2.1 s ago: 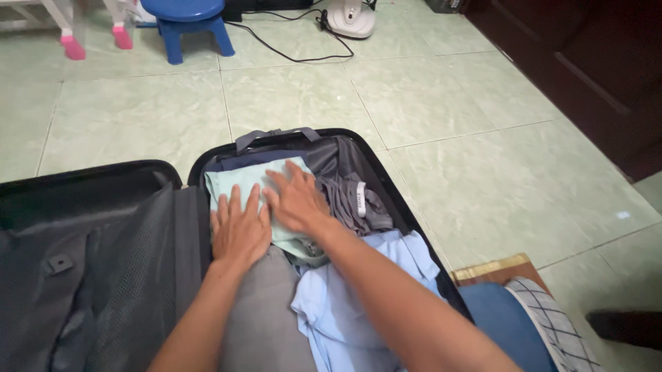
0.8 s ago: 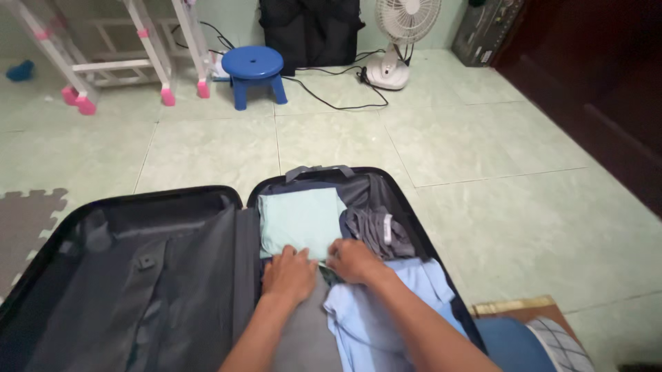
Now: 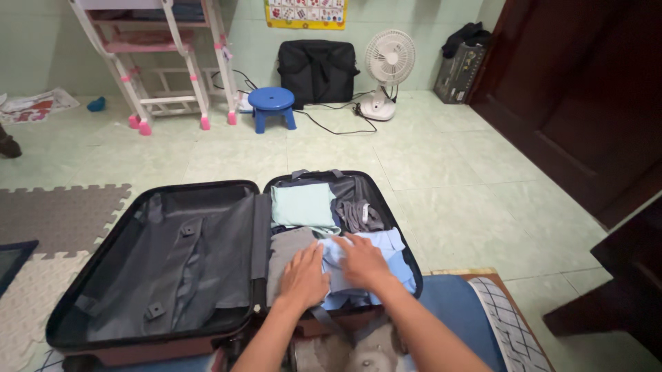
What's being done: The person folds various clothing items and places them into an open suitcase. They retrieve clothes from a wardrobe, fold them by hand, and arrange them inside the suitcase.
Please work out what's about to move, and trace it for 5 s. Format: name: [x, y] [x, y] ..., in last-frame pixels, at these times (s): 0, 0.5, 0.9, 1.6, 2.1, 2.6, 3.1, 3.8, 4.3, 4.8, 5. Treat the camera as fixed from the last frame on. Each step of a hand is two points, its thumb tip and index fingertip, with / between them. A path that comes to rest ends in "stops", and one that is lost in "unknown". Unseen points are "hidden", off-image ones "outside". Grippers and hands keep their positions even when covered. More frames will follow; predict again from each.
left hand: [325, 272]/[319, 249] [339, 296]/[337, 274] [319, 317]/[323, 308] unknown
right hand: [344, 262]/[336, 237] [338, 291]/[336, 266] [323, 245]/[327, 222] outside unknown

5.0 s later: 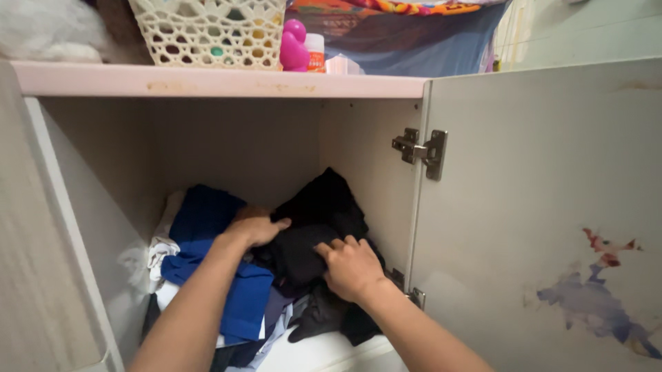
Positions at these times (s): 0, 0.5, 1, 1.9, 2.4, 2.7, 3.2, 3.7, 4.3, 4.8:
black trousers: [302, 253] [319, 221] [321, 216] [411, 327] outside outside outside hidden hidden hidden
left hand: [287, 221]/[270, 210] [285, 260]/[283, 218] [299, 206]/[299, 201] [606, 215]/[535, 207] unknown
right hand: [325, 273]/[319, 246] [345, 221]/[353, 217] [328, 242]/[342, 200] [535, 345]/[498, 292] outside unknown

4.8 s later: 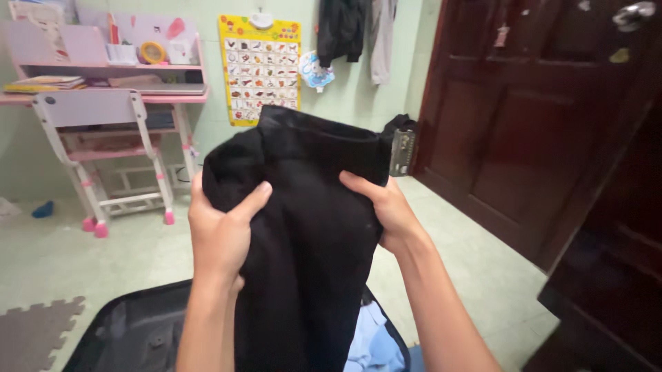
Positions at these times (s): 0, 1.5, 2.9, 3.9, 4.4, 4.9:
black trousers: [305, 238] [300, 276] [303, 267] [298, 265] [303, 271] [303, 270]
left hand: [265, 186]/[236, 162] [277, 252]/[269, 221] [260, 236]/[276, 234] [263, 236]/[268, 226] [269, 230]/[275, 231] [267, 223]/[272, 227]
right hand: [342, 175]/[338, 160] [333, 234]/[329, 223] [336, 221]/[323, 229] [342, 227]/[328, 219] [342, 209]/[330, 218] [341, 223]/[334, 225]

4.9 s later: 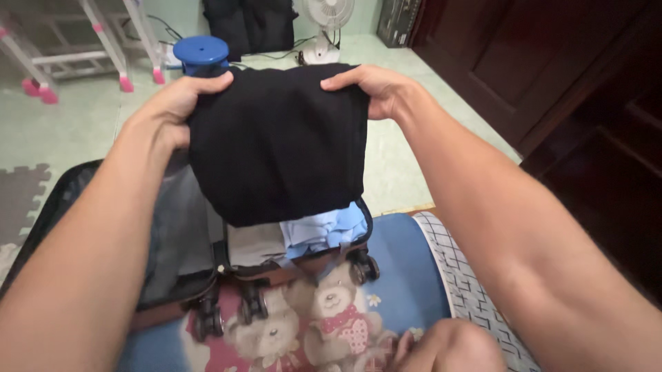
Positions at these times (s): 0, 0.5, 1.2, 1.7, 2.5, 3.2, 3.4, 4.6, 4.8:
black trousers: [279, 143] [277, 132] [263, 130] [267, 131] [267, 123] [283, 126] [281, 123] [290, 149] [287, 132]
left hand: [230, 82]/[239, 89] [234, 102]/[237, 94] [220, 88]/[216, 83] [224, 90]/[222, 89] [224, 93]/[201, 89] [227, 99]/[233, 81] [237, 119]/[243, 97] [255, 149]/[255, 140] [255, 130]/[242, 108]
right hand: [326, 87]/[319, 90] [322, 92]/[312, 87] [310, 79]/[303, 78] [316, 100]/[307, 86] [321, 86]/[321, 75] [326, 86]/[321, 85] [327, 86]/[316, 93] [326, 136]/[321, 140] [319, 116]/[314, 126]

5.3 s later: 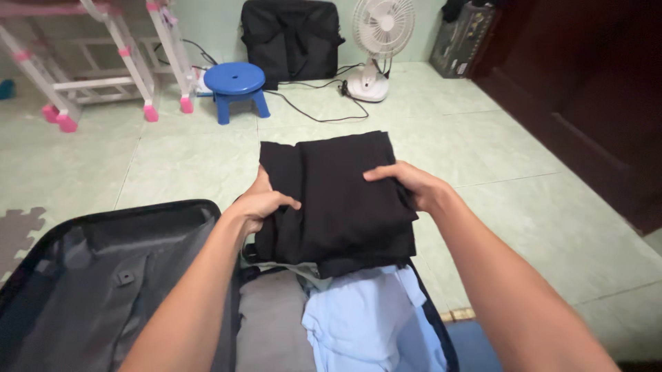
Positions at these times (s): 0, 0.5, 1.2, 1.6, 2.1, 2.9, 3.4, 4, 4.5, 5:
black trousers: [335, 202] [341, 202] [335, 231] [334, 230] [334, 225] [331, 231] stops
left hand: [299, 205]/[273, 157] [318, 217]/[313, 191] [319, 245]/[291, 219] [322, 244]/[309, 200] [319, 228]/[318, 203] [331, 247]/[314, 214] [327, 241]/[314, 212] [330, 237]/[319, 217] [333, 250]/[316, 227] [315, 269]/[306, 247]
right hand: [368, 173]/[362, 177] [364, 184]/[362, 178] [349, 225]/[367, 215] [352, 234]/[352, 211] [349, 228]/[349, 205] [347, 227]/[349, 208] [352, 216]/[351, 208] [346, 221]/[345, 205] [346, 230]/[347, 213] [341, 236]/[346, 217]

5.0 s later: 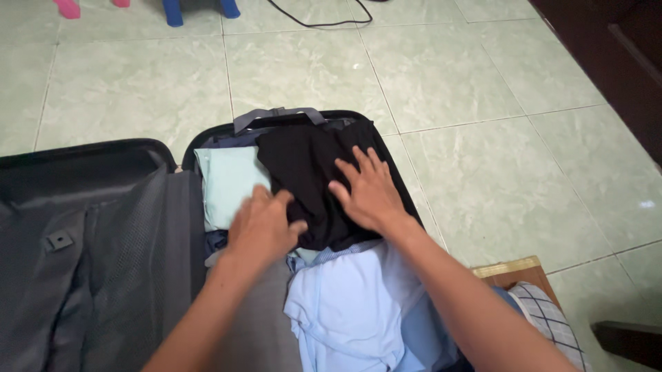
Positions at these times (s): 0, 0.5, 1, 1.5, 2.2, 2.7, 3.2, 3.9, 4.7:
left hand: [301, 229]/[290, 200] [300, 204]/[288, 176] [317, 242]/[294, 205] [313, 252]/[291, 226] [308, 249]/[290, 225] [310, 253]/[294, 229] [310, 253]/[294, 228] [310, 250]/[296, 227] outside/[293, 351]
right hand: [335, 187]/[342, 162] [330, 193]/[338, 164] [326, 196]/[336, 166] [340, 216]/[360, 185] [331, 163]/[350, 135] [324, 214]/[335, 182] [331, 231]/[345, 198] [346, 245]/[356, 214] [342, 337]/[346, 292]

